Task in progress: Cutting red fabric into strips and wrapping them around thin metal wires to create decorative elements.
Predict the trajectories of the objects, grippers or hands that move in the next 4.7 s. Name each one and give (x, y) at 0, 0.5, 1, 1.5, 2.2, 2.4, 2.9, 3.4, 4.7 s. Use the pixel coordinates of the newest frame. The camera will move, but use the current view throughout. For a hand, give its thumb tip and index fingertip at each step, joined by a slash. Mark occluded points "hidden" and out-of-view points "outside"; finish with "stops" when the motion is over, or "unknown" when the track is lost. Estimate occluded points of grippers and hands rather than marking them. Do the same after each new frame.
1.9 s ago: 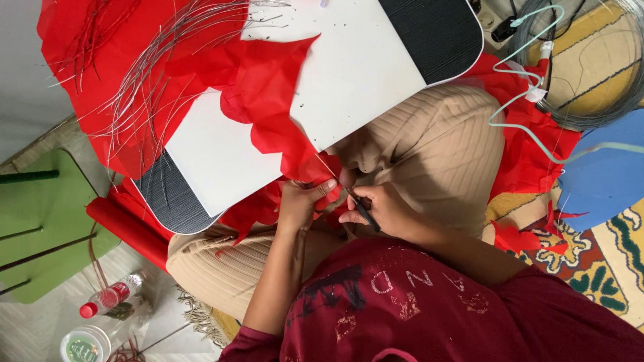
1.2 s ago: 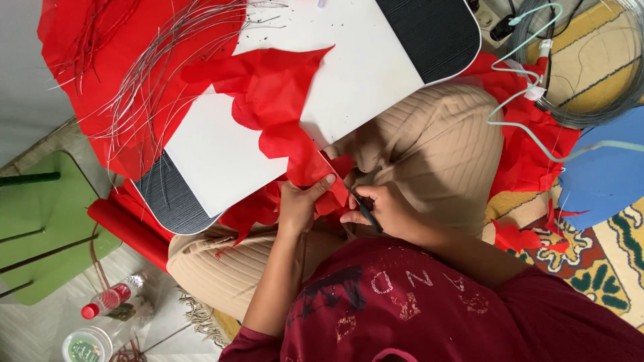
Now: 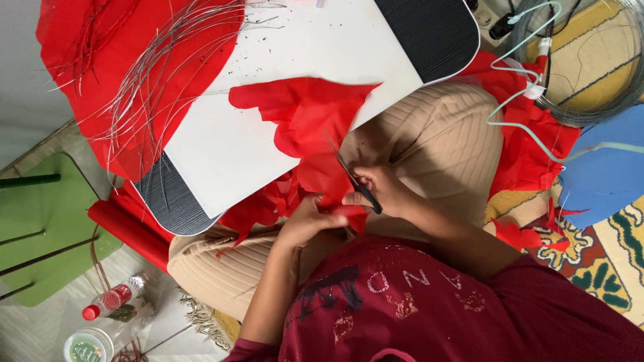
black-handled scissors: (355, 183) (349, 188) (373, 151) (362, 125) (311, 37) (352, 44) (383, 137) (386, 19) (398, 52)
scalloped red fabric piece: (312, 129) (311, 128) (313, 168) (316, 169) (295, 86) (299, 79) (307, 87) (313, 87) (253, 48)
left hand: (347, 218)/(344, 204) (327, 170)/(323, 171) (335, 213)/(330, 195) (319, 206)/(317, 188) (289, 132)/(280, 98) (319, 132)/(292, 84) (319, 149)/(309, 107) (317, 152)/(324, 126) (156, 13)/(211, 24)
right hand: (342, 199)/(360, 193) (335, 213)/(356, 199) (358, 172)/(374, 169) (346, 168)/(348, 136) (339, 48)/(323, 34) (349, 77)/(353, 44) (361, 134)/(373, 115) (405, 49)/(410, 10) (414, 84)/(414, 51)

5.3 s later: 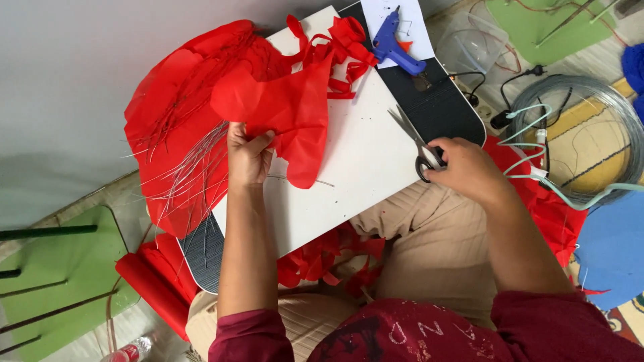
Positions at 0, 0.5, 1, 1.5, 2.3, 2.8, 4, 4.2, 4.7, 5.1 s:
black-handled scissors: (421, 146) (395, 173) (345, 172) (344, 173) (344, 173) (346, 173) (336, 170) (336, 163) (336, 154) (338, 160)
scalloped red fabric piece: (282, 113) (292, 113) (285, 107) (293, 116) (297, 116) (301, 118) (312, 122) (311, 119) (309, 128) (307, 123)
left hand: (271, 136)/(249, 104) (274, 140)/(240, 98) (265, 138)/(237, 101) (288, 126)/(278, 115) (306, 138)/(287, 117) (310, 144)/(292, 121) (316, 144)/(301, 127) (316, 144)/(300, 123) (320, 147)/(307, 129) (321, 145)/(309, 126)
right hand: (428, 175)/(429, 146) (394, 187)/(387, 160) (340, 200)/(342, 179) (335, 200)/(342, 181) (335, 198)/(341, 182) (338, 199)/(343, 183) (320, 196)/(335, 181) (322, 189)/(339, 179) (326, 182)/(338, 171) (326, 186)/(337, 171)

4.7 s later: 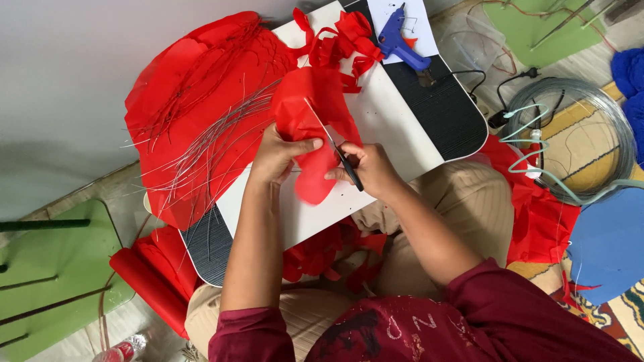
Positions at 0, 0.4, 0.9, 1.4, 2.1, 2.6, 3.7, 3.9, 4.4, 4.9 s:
black-handled scissors: (336, 149) (338, 155) (336, 155) (337, 156) (340, 157) (341, 148) (353, 136) (343, 141) stops
scalloped red fabric piece: (310, 123) (308, 117) (297, 122) (300, 126) (305, 131) (307, 125) (237, 110) (222, 100) (198, 110) (207, 113)
left hand: (321, 142)/(308, 124) (321, 140)/(309, 121) (309, 117)/(289, 99) (319, 127)/(297, 104) (329, 147)/(314, 123) (329, 151)/(315, 123) (233, 99)/(223, 86) (216, 89)/(204, 72) (122, 88)/(137, 107) (113, 110)/(110, 109)
right hand: (325, 177)/(337, 167) (325, 181)/(337, 166) (325, 183)/(338, 171) (325, 183)/(340, 173) (322, 176)/(342, 169) (326, 161)/(341, 158) (377, 153)/(365, 128) (344, 139)/(333, 94) (269, 111)/(258, 109) (300, 98)/(295, 102)

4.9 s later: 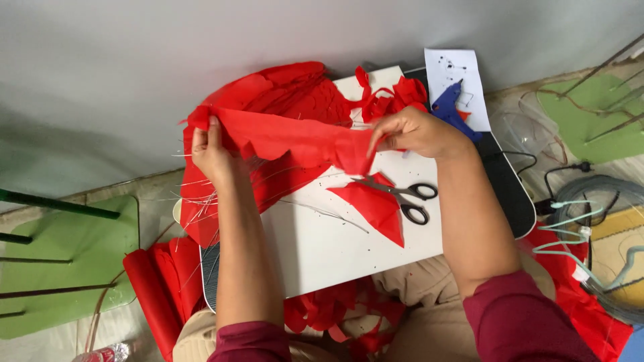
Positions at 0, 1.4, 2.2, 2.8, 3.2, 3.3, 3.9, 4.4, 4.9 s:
scalloped red fabric piece: (287, 137) (343, 136) (314, 128) (299, 131) (299, 131) (299, 132) (355, 127) (354, 152) (337, 137)
left hand: (209, 116)/(206, 115) (335, 137)/(334, 131) (283, 118)/(295, 120) (258, 111)/(269, 115) (251, 117)/(259, 122) (254, 115)/(260, 121) (347, 138)/(327, 93) (337, 143)/(341, 142) (320, 136)/(331, 130)
right hand: (373, 143)/(367, 145) (341, 125)/(361, 130) (329, 149)/(336, 147) (338, 159)/(334, 144) (345, 154)/(332, 123) (347, 160)/(328, 139) (365, 127)/(367, 122) (360, 128)/(362, 123) (354, 148)/(352, 141)

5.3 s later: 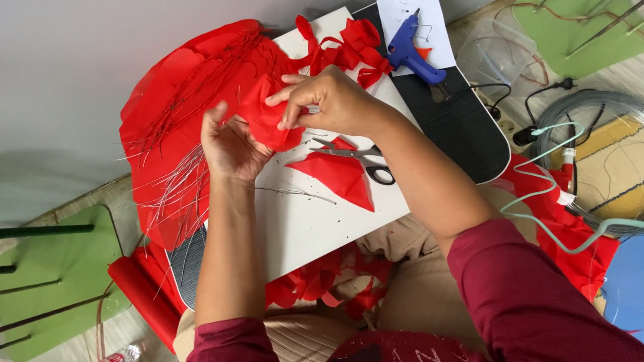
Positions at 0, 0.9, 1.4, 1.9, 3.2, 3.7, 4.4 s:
scalloped red fabric piece: (270, 114) (283, 120) (284, 104) (266, 99) (272, 107) (271, 107) (280, 111)
left hand: (221, 107)/(264, 101) (291, 118)/(265, 85) (291, 120)/(288, 116) (273, 108)/(273, 105) (276, 115)/(275, 105) (272, 108)/(271, 109) (283, 109)/(279, 112)
right hand: (291, 129)/(293, 129) (280, 95)/(282, 98) (286, 76)/(289, 79) (288, 110)/(292, 102) (293, 100)/(273, 72) (371, 144)/(371, 121) (381, 176)/(374, 158)

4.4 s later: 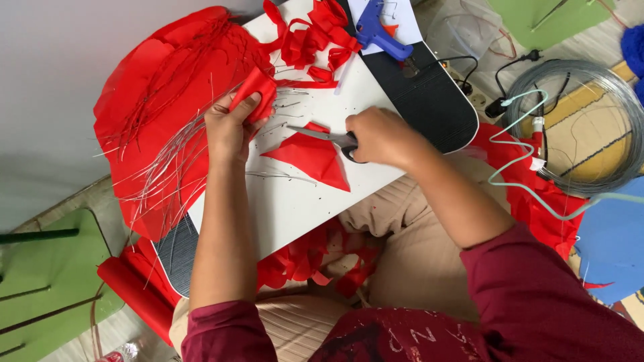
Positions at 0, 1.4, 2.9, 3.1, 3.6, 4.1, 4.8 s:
black-handled scissors: (335, 139) (323, 135) (329, 68) (330, 70) (325, 81) stops
scalloped red fabric piece: (255, 95) (294, 111) (305, 63) (291, 56) stops
left hand: (258, 93)/(254, 96) (297, 113)/(294, 112) (304, 61)/(303, 62) (291, 54)/(291, 52) (291, 51)/(290, 53) (288, 48)/(286, 51) (294, 58)/(289, 57)
right hand: (362, 153)/(355, 136) (314, 168)/(324, 146) (318, 89)/(335, 93) (317, 92)/(333, 92) (313, 106)/(335, 103) (309, 104)/(328, 102) (307, 107)/(326, 104)

